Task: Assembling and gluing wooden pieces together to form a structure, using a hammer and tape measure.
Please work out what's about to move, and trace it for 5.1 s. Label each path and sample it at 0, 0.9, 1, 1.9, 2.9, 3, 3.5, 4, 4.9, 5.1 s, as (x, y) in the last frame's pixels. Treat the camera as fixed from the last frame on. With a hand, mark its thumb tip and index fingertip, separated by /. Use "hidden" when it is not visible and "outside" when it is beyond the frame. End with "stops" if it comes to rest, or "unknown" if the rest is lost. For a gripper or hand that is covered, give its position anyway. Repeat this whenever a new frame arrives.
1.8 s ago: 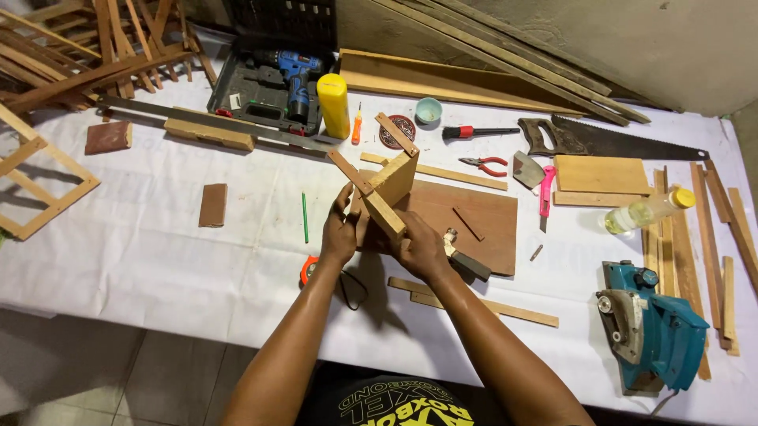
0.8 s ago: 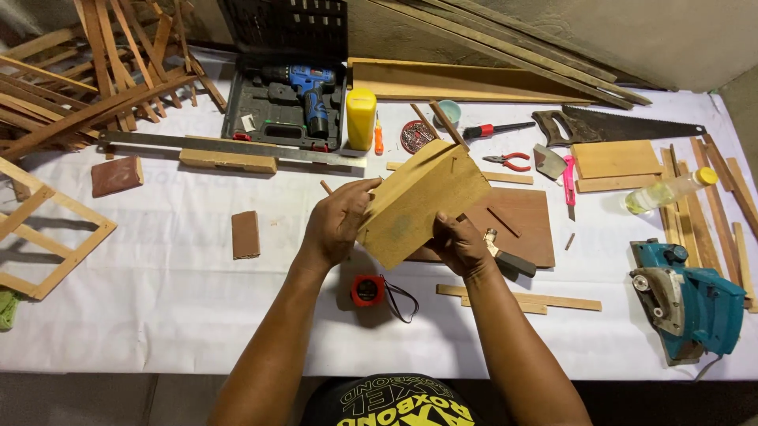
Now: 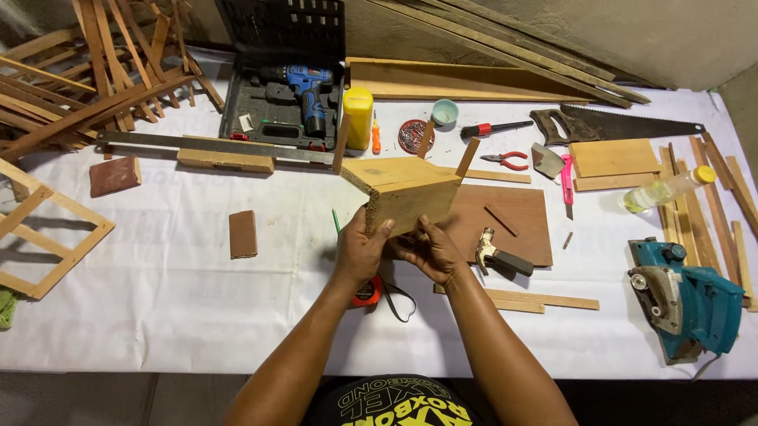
L-shaped wooden assembly: (405, 193) (411, 190) (411, 190) (412, 184) (389, 191) (389, 191) (389, 191) (407, 188) (408, 185) (405, 177)
short brown wooden strip: (500, 220) (500, 220) (500, 220) (500, 220) (479, 235) (478, 231) (483, 200) (435, 170) (434, 172) (452, 183)
left hand: (390, 220)/(387, 208) (394, 205)/(407, 182) (396, 200)/(407, 176) (414, 189)/(408, 155) (469, 232)/(469, 216) (467, 227)/(463, 211) (478, 210)/(468, 199) (418, 177)/(409, 163) (423, 180)/(416, 166) (449, 193)/(444, 178)
right hand: (425, 215)/(409, 220) (436, 227)/(437, 222) (433, 225)/(435, 218) (439, 223)/(440, 215) (485, 247)/(492, 234) (486, 246)/(493, 234) (507, 204)/(507, 191) (458, 175)/(455, 161) (456, 177)/(455, 161) (475, 188)/(473, 171)

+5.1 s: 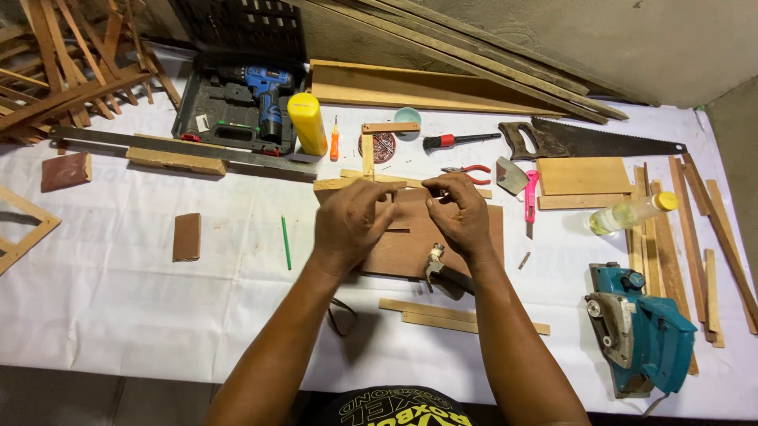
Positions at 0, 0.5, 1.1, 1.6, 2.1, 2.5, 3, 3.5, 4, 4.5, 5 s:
short brown wooden strip: (410, 195) (440, 239) (443, 250) (443, 250) (443, 250) (443, 250) (438, 244) (440, 245) (442, 244) hidden hidden
left hand: (394, 207)/(389, 192) (428, 236)/(426, 231) (402, 159)/(389, 149) (378, 155)/(361, 153) (386, 154)/(380, 147) (423, 180)/(421, 179) (439, 233)/(434, 230) (442, 236)/(438, 234) (441, 239)/(438, 237) stops
right hand: (429, 202)/(427, 185) (462, 245)/(459, 229) (410, 164)/(410, 159) (380, 155)/(377, 146) (393, 147)/(393, 146) (430, 181)/(429, 183) (447, 237)/(449, 236) (448, 242)/(452, 241) (449, 238)/(449, 234) (446, 241)/(446, 238) (447, 246)/(445, 240)

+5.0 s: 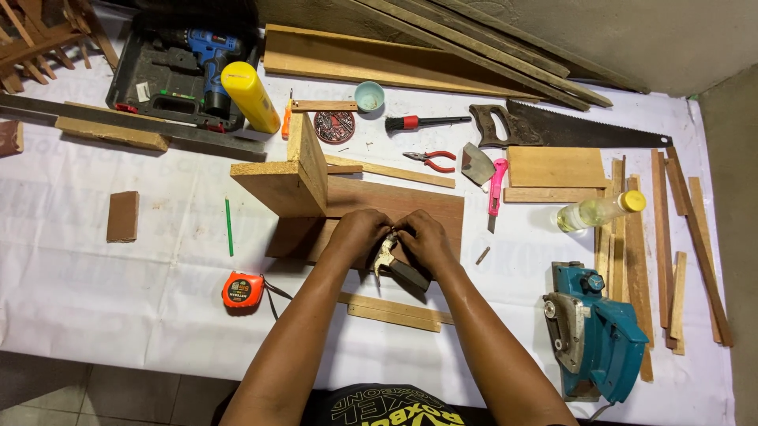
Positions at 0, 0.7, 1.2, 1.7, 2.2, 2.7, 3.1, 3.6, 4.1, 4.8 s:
short brown wooden strip: hidden (399, 232) (397, 228) (399, 223) (401, 218) (400, 212) (348, 183) (316, 165) stops
left hand: (389, 228)/(389, 223) (385, 225)/(385, 219) (375, 165)/(365, 159) (346, 132)/(329, 125) (397, 186)/(397, 181) (394, 213)/(396, 193) (339, 180)/(346, 168) (305, 154)/(310, 146) (296, 179)/(294, 155) (299, 174)/(296, 154)
right hand: (400, 234)/(399, 227) (404, 219)/(404, 211) (377, 163)/(375, 155) (349, 129)/(341, 121) (414, 220)/(404, 203) (411, 217)/(412, 203) (360, 191)/(360, 174) (317, 170)/(323, 157) stops

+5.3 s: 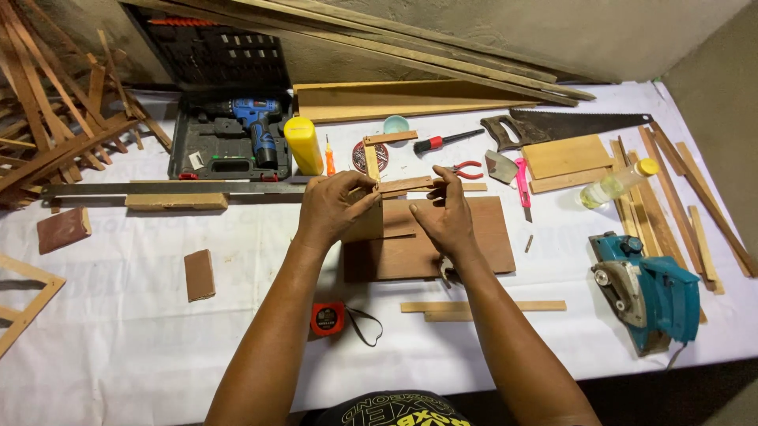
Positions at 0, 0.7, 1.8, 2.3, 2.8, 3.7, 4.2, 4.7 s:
L-shaped wooden assembly: (367, 207) (369, 206) (380, 208) (381, 207) (383, 206) (380, 200) (351, 215) (351, 215)
short brown wooden strip: (406, 185) (411, 181) (411, 186) (411, 185) (416, 183) (416, 182) (395, 195) (395, 195)
claw hammer: (449, 273) (441, 251) (403, 166) (404, 155) (420, 144) (445, 187) (459, 254) (469, 271)
left hand: (380, 196)/(371, 186) (381, 188)/(372, 180) (387, 196)/(381, 186) (388, 194)/(381, 186) (389, 195)/(382, 185) (397, 199)/(381, 170) (447, 266)/(445, 237) (450, 280)/(440, 263)
right hand: (412, 205)/(432, 166) (450, 265)/(448, 259) (414, 183)/(414, 160) (415, 178)/(413, 155) (422, 175)/(419, 153) (446, 205)/(455, 176) (462, 275)/(467, 252) (474, 280)/(475, 258)

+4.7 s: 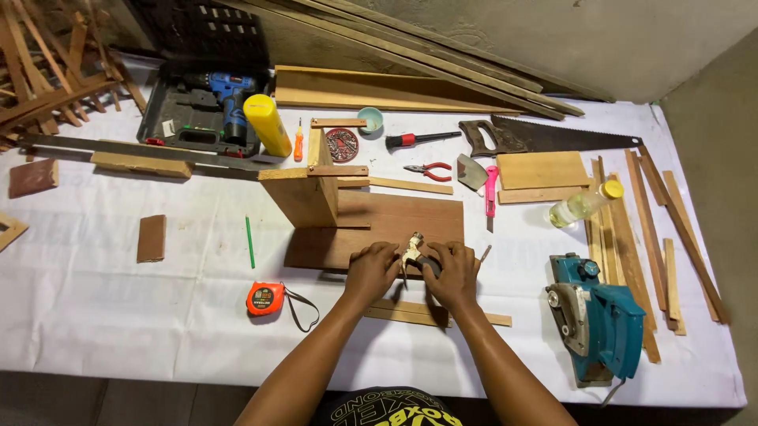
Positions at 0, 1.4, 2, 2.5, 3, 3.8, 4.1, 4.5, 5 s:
L-shaped wooden assembly: (307, 189) (331, 173) (326, 186) (319, 186) (328, 195) (341, 190) (345, 200) (339, 207) (323, 202)
short brown wooden strip: (339, 170) (370, 173) (366, 174) (359, 173) (371, 189) (378, 146) (375, 153) (367, 164) (358, 160)
left hand: (400, 264)/(394, 246) (294, 208)/(295, 188) (301, 214)/(298, 190) (276, 161)/(281, 143) (334, 167)/(347, 148) (302, 170)/(310, 158) (303, 185)/(309, 171) (308, 200)/(304, 178) (304, 234)/(299, 219)
right hand: (423, 266)/(428, 245) (332, 209)/(347, 193) (338, 220)/(350, 199) (333, 226)/(345, 205) (275, 225)/(347, 208) (343, 237)/(369, 195) (345, 244)/(371, 196) (344, 248)/(373, 192) (426, 277)/(439, 257)

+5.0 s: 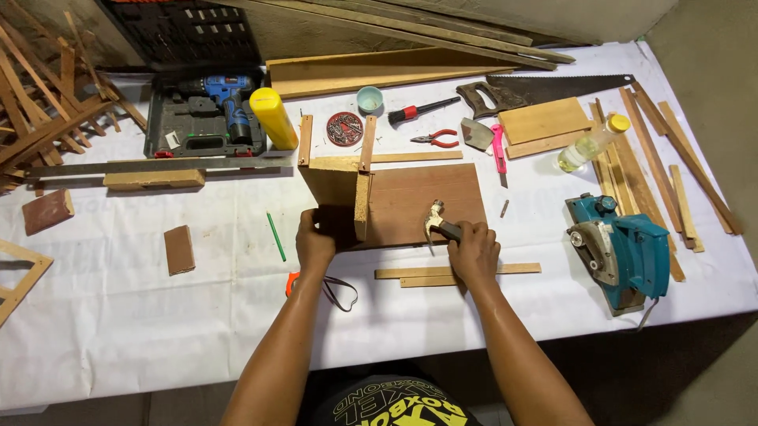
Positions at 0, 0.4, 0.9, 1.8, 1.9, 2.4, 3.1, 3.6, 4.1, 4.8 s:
L-shaped wooden assembly: (339, 193) (346, 191) (355, 193) (354, 192) (352, 192) (344, 193) (352, 182) (345, 180) (351, 178) (350, 176)
short brown wooden strip: (367, 144) (376, 141) (387, 139) (386, 144) (383, 144) (370, 143) (379, 139) (369, 141) (379, 140) (375, 135)
claw hammer: (444, 226) (415, 217) (405, 214) (414, 207) (415, 205) (413, 195) (401, 163) (401, 164) (404, 194) (401, 190)
left hand: (326, 227)/(319, 213) (336, 225)/(328, 214) (345, 215)/(319, 184) (340, 214)/(317, 188) (336, 214)/(312, 188) (328, 172)/(278, 145) (347, 153)/(322, 148) (364, 174)/(305, 124) (376, 188)/(359, 148) (377, 183)/(359, 146)
right hand: (453, 247)/(462, 225) (408, 226)/(408, 233) (407, 216)/(398, 224) (410, 218)/(420, 207) (414, 222)/(426, 205) (412, 205)/(409, 200) (376, 173)/(398, 168) (390, 174)/(399, 171) (406, 204)/(402, 204) (404, 198)/(403, 192)

